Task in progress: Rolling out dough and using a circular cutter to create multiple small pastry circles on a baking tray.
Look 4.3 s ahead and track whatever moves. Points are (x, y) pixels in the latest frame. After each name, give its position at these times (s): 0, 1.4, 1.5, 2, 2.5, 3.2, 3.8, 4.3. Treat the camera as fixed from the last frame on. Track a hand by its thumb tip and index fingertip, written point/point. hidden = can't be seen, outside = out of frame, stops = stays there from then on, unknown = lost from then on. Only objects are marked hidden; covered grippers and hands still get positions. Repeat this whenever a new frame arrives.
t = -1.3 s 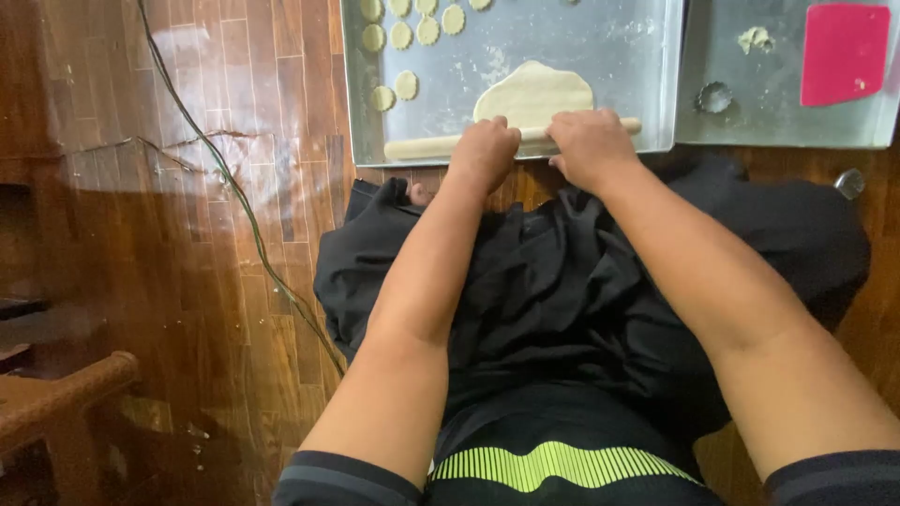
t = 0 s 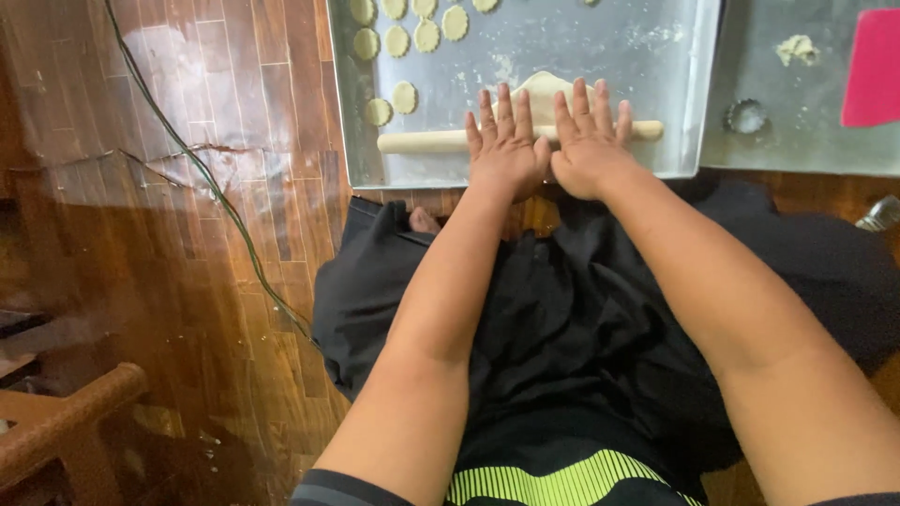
wooden rolling pin: (520, 136) (551, 149) (547, 146) (544, 147) (541, 128) (538, 103) (546, 140) (546, 174)
left hand: (541, 143)/(516, 94) (512, 153)/(512, 150) (508, 148)/(508, 147) (529, 183)/(521, 136) (540, 127)/(516, 84) (542, 61)/(521, 14) (534, 182)/(528, 108) (527, 227)/(532, 166)
right hand: (560, 150)/(565, 96) (586, 148)/(588, 141) (586, 154)/(586, 143) (551, 176)/(570, 128) (546, 122)/(560, 65) (543, 41)/outside (568, 165)/(566, 100) (578, 228)/(563, 161)

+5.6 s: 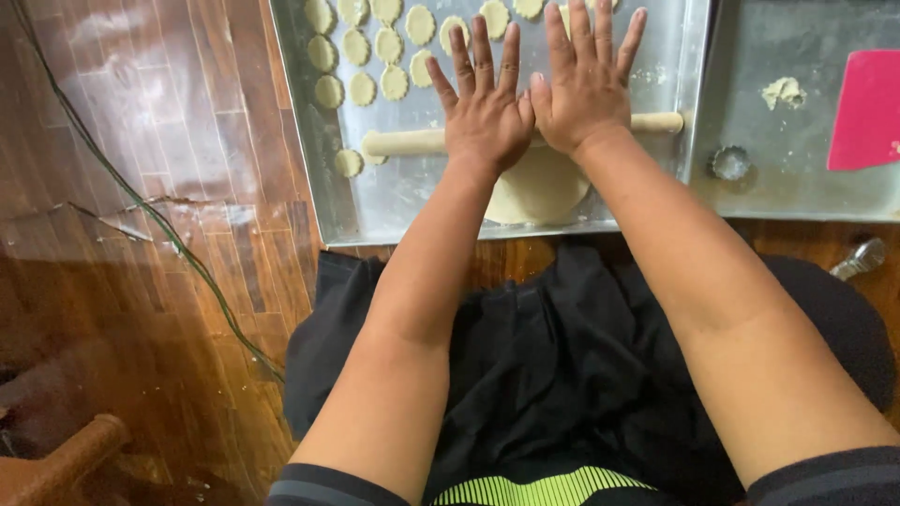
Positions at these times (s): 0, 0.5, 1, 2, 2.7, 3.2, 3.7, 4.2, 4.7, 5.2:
wooden rolling pin: (523, 134) (534, 159) (537, 200) (528, 148) (526, 125) (530, 175) (532, 200) (524, 167) (519, 124) (532, 153)
left hand: (531, 88)/(509, 29) (529, 168)/(515, 106) (530, 272)/(525, 193) (532, 127)/(508, 75) (529, 76)/(500, 16) (527, 204)/(507, 147) (530, 243)/(512, 194) (524, 157)/(498, 109) (513, 78)/(484, 8) (523, 150)/(502, 89)
right hand: (537, 78)/(553, 5) (545, 155)/(559, 96) (551, 253)/(556, 174) (540, 124)/(557, 60) (537, 63)/(551, 26) (548, 200)/(562, 131) (547, 232)/(559, 177) (531, 151)/(549, 91) (532, 50)/outside (539, 136)/(557, 99)

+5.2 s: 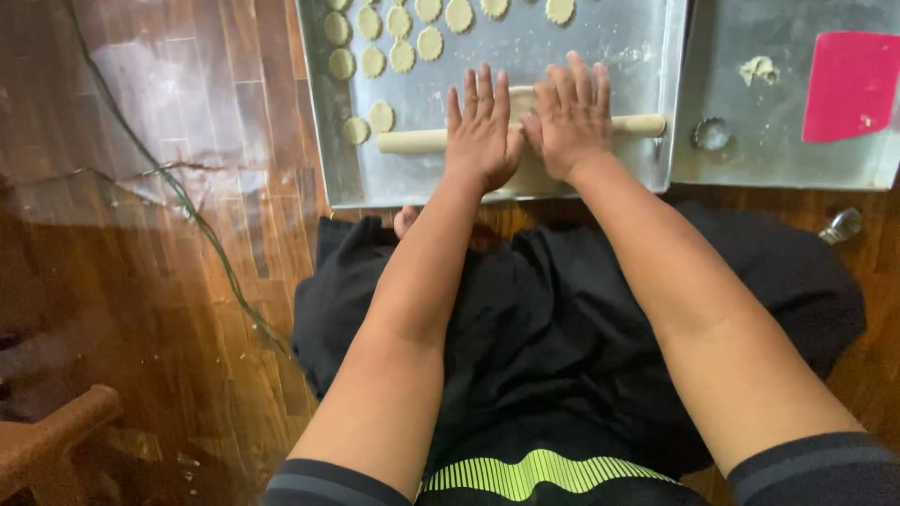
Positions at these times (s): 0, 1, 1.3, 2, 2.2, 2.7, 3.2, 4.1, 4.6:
wooden rolling pin: (522, 134) (527, 179) (522, 156) (512, 118) (513, 121) (512, 157) (526, 175) (524, 180) (518, 160)
left hand: (514, 130)/(496, 76) (523, 215)/(512, 170) (523, 164)/(503, 119) (506, 73)/(482, 19) (503, 76)/(482, 24) (510, 171)/(491, 122) (460, 176)/(459, 174) (527, 211)/(510, 165) (522, 164)/(506, 114)
right hand: (527, 116)/(544, 85) (542, 212)/(545, 164) (534, 160)/(543, 112) (515, 56)/(537, 5) (519, 53)/(536, 10) (525, 163)/(535, 114) (577, 175)/(569, 166) (541, 212)/(556, 174) (549, 171)/(546, 123)

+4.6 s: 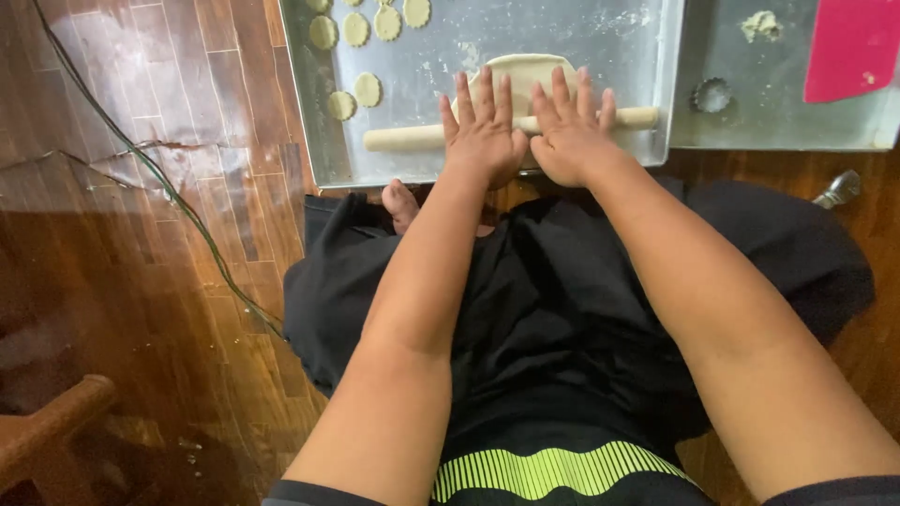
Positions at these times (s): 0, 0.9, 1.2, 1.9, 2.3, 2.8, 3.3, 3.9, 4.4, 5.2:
wooden rolling pin: (512, 129) (509, 73) (510, 80) (514, 85) (517, 162) (526, 174) (522, 163) (522, 148) (518, 133) (509, 90)
left hand: (516, 134)/(497, 78) outside (481, 73)/(467, 47) (448, 99)/(440, 89) (460, 167)/(457, 152) (504, 156)/(492, 145) (502, 173)/(497, 167) (523, 191)/(504, 146) (515, 166)/(500, 111) (513, 58)/(492, 5)
right hand: (545, 141)/(541, 87) outside (543, 70)/(541, 61) (557, 83)/(562, 74) (556, 165)/(552, 148) (548, 141)/(556, 142) (546, 184)/(548, 171) (539, 193)/(547, 143) (545, 167)/(542, 112) (525, 54)/outside

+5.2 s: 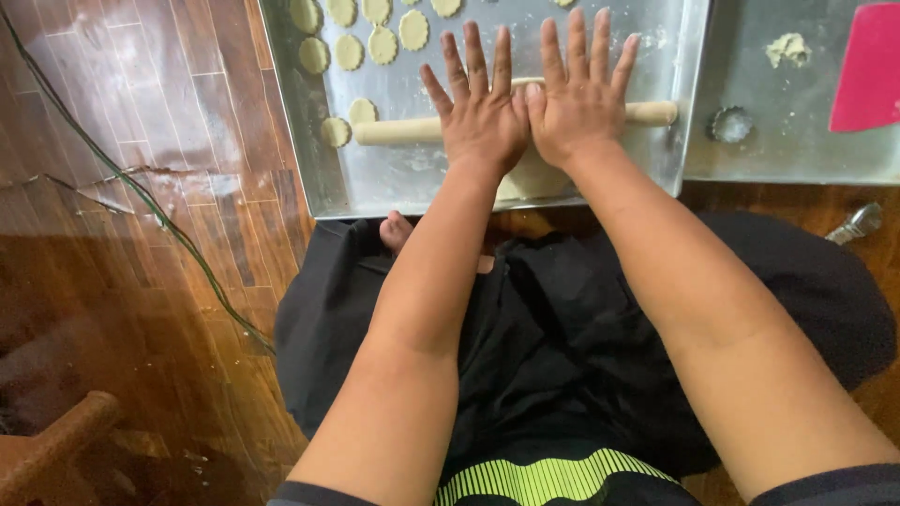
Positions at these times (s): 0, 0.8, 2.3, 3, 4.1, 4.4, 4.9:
wooden rolling pin: (516, 124) (531, 106) (539, 221) (531, 213) (536, 188) (529, 189) (527, 180)
left hand: (521, 89)/(497, 31) (486, 33)/outside (525, 226)/(525, 204) (527, 221)/(525, 215) (525, 251)/(527, 191) (523, 241)/(523, 182) (530, 223)/(524, 171)
right hand: (533, 87)/(551, 19) (571, 54)/(569, 36) (569, 235)/(564, 225) (559, 224)/(562, 225) (566, 227)/(559, 184) (557, 220)/(549, 184) (559, 217)/(547, 178)

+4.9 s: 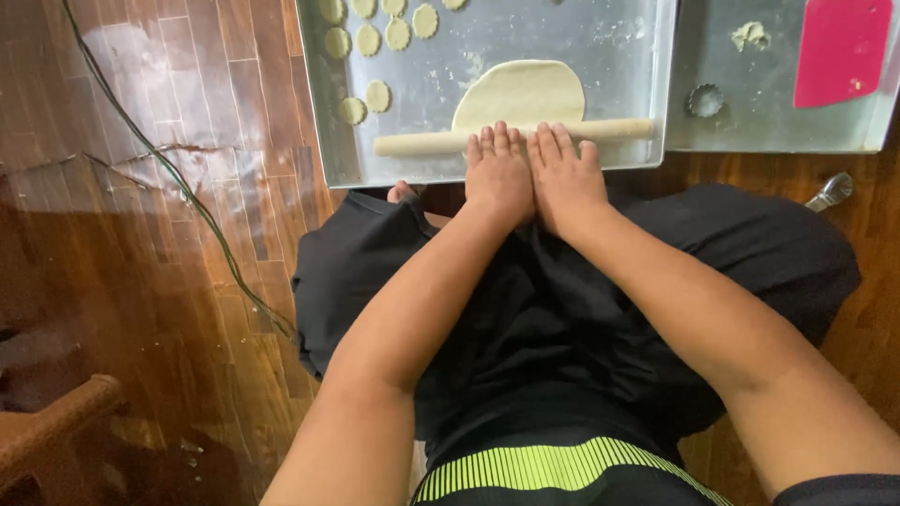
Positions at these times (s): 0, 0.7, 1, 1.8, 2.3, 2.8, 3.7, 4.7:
wooden rolling pin: (515, 138) (515, 126) (503, 115) (504, 114) (498, 76) (506, 79) (516, 169) (513, 143)
left hand: (518, 176)/(512, 132) (524, 193)/(511, 128) (517, 172)/(499, 101) (508, 125)/(498, 78) (502, 62)/(491, 6) (511, 48)/outside (520, 222)/(509, 176) (509, 180)/(494, 132)
right hand: (544, 171)/(532, 136) (550, 172)/(531, 125) (540, 182)/(528, 125) (512, 58)/outside (515, 5)/outside (519, 12)/outside (557, 203)/(548, 155) (539, 190)/(545, 140)

